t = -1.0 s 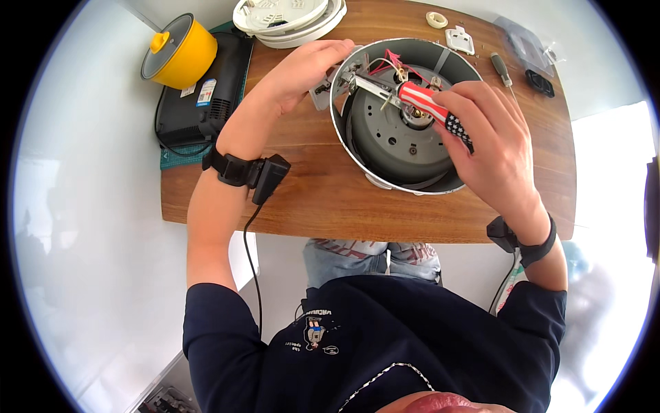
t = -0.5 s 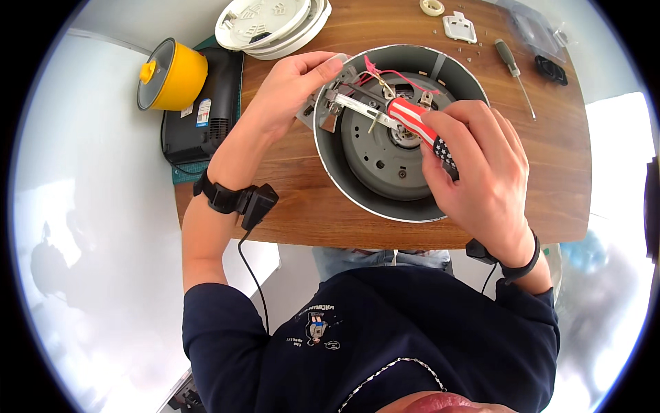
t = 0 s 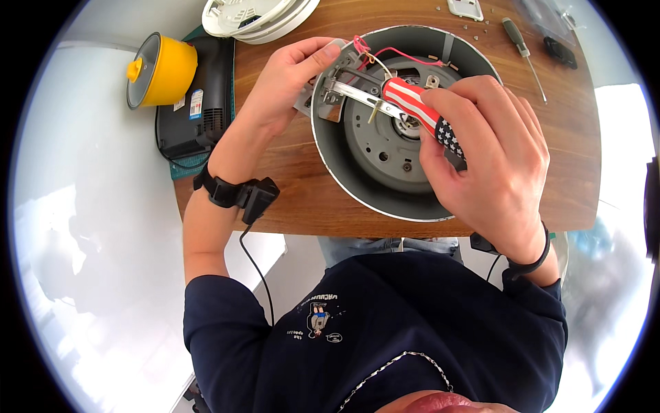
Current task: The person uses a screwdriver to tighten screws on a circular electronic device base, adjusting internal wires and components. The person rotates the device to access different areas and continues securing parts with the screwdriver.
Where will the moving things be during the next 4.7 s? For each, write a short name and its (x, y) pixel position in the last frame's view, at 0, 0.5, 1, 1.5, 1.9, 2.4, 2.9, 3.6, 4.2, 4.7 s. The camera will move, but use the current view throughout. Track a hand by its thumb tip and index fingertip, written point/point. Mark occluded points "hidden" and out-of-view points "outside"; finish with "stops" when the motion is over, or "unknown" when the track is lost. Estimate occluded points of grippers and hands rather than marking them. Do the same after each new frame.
stars-and-stripes screwdriver: (412, 103) (413, 106) (415, 104) (418, 102) (419, 103) (422, 100) (423, 98) (420, 96) (398, 97) (419, 93)
right hand: (446, 128)/(437, 103) (450, 129)/(440, 105) (451, 126)/(442, 100) (453, 124)/(444, 99) (453, 124)/(444, 97) (449, 115)/(449, 92) (448, 112)/(449, 90) (437, 110)/(445, 86) (446, 127)/(427, 109) (452, 117)/(435, 66)

